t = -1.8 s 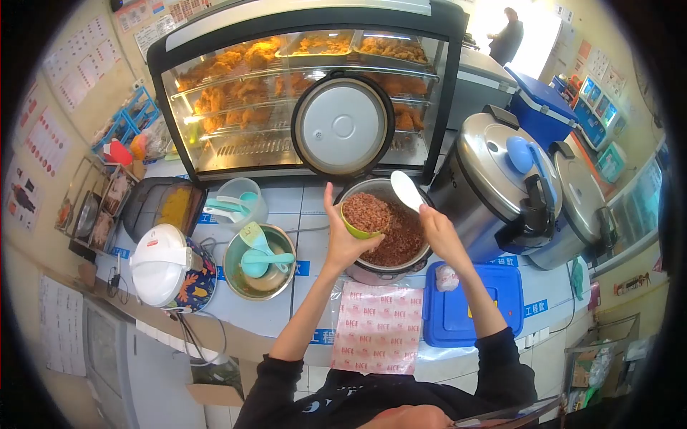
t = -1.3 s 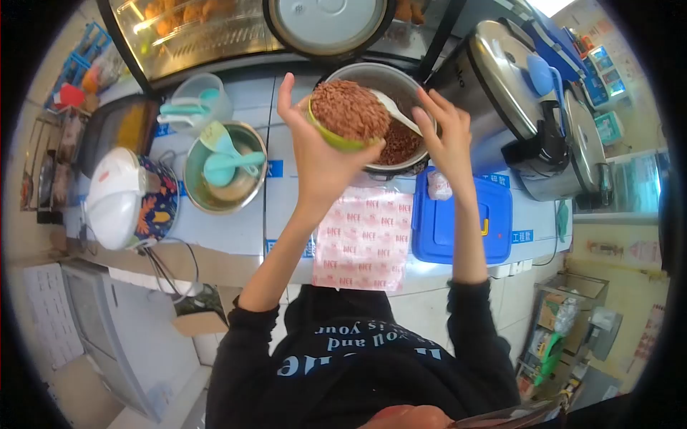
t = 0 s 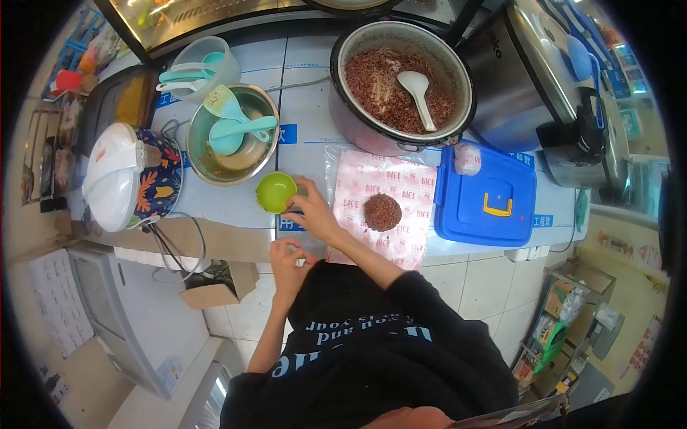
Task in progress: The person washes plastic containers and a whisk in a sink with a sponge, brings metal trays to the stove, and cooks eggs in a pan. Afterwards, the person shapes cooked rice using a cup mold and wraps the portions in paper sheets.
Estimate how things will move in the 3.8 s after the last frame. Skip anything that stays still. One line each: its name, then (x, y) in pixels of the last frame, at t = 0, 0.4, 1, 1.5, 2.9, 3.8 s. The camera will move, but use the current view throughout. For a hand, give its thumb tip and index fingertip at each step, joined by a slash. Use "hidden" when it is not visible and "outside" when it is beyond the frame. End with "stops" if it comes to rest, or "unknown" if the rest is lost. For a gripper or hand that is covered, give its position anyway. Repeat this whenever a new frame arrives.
left hand: (314, 260)/(307, 261) (361, 266)/(365, 254) (376, 257)/(375, 248) (349, 243)/(350, 227) (376, 209)/(347, 196) (366, 194)/(374, 182)
right hand: (292, 217)/(296, 201) (406, 267)/(406, 258) (409, 265)/(418, 259) (423, 250)/(422, 244) (416, 243)/(408, 230) (400, 202)/(397, 193)

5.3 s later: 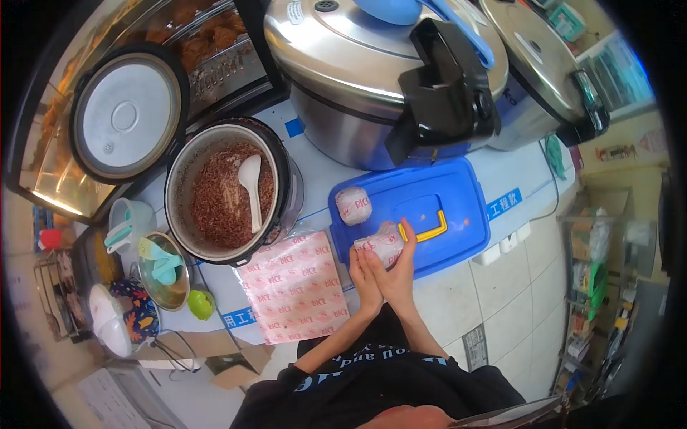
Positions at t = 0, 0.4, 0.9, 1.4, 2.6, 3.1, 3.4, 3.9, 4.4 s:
white rice paddle: (251, 184) (251, 184) (251, 184) (188, 190) (196, 175) (243, 183) (240, 163) (230, 203) (230, 206)
pink printed rice wrapping sheet: (379, 247) (393, 192) (388, 196) stops
left hand: (359, 252)/(368, 246) (362, 210)/(345, 200) (249, 296)/(238, 292) (235, 266)/(211, 262) (235, 263)/(206, 256) (233, 263)/(207, 255) (233, 263)/(205, 255) (236, 262)/(205, 255) (222, 281)/(192, 275)
right hand: (368, 256)/(399, 223) (391, 200)/(406, 180) (242, 229)/(254, 217) (197, 195)/(190, 185) (210, 193)/(216, 185) (246, 193)/(251, 188) (236, 162)/(241, 156) (226, 208)/(231, 202) (228, 214)/(234, 201)

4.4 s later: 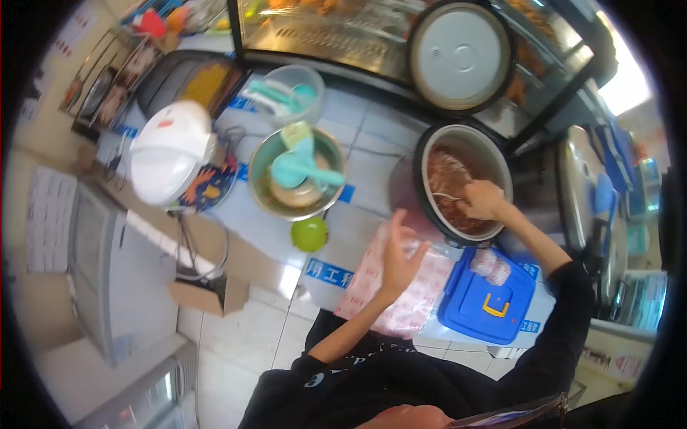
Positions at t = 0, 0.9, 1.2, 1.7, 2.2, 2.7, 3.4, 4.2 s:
green cup mold: (309, 233) (450, 188) (481, 181) (419, 268) (429, 260) (431, 261) (486, 179) (499, 201)
white rice paddle: (451, 197) (503, 180) (492, 165) (433, 157) (441, 180) (446, 213) (475, 172) (483, 197)
molded portion of red rice: hidden (506, 187) (489, 180) (427, 267) (431, 259) (432, 259) (465, 237) (508, 204)
left hand: (423, 246)/(393, 216) (465, 221)/(440, 152) (502, 205)/(466, 138) (437, 297)/(419, 235) (440, 290)/(425, 233) (441, 290)/(425, 233) (500, 205)/(481, 130) (504, 232)/(511, 157)
right hand: (460, 205)/(462, 200) (531, 192)/(522, 186) (529, 198)/(524, 177) (466, 172)/(459, 162) (458, 182)/(459, 180) (452, 216)/(450, 219) (505, 217)/(513, 184) (517, 235)/(503, 238)

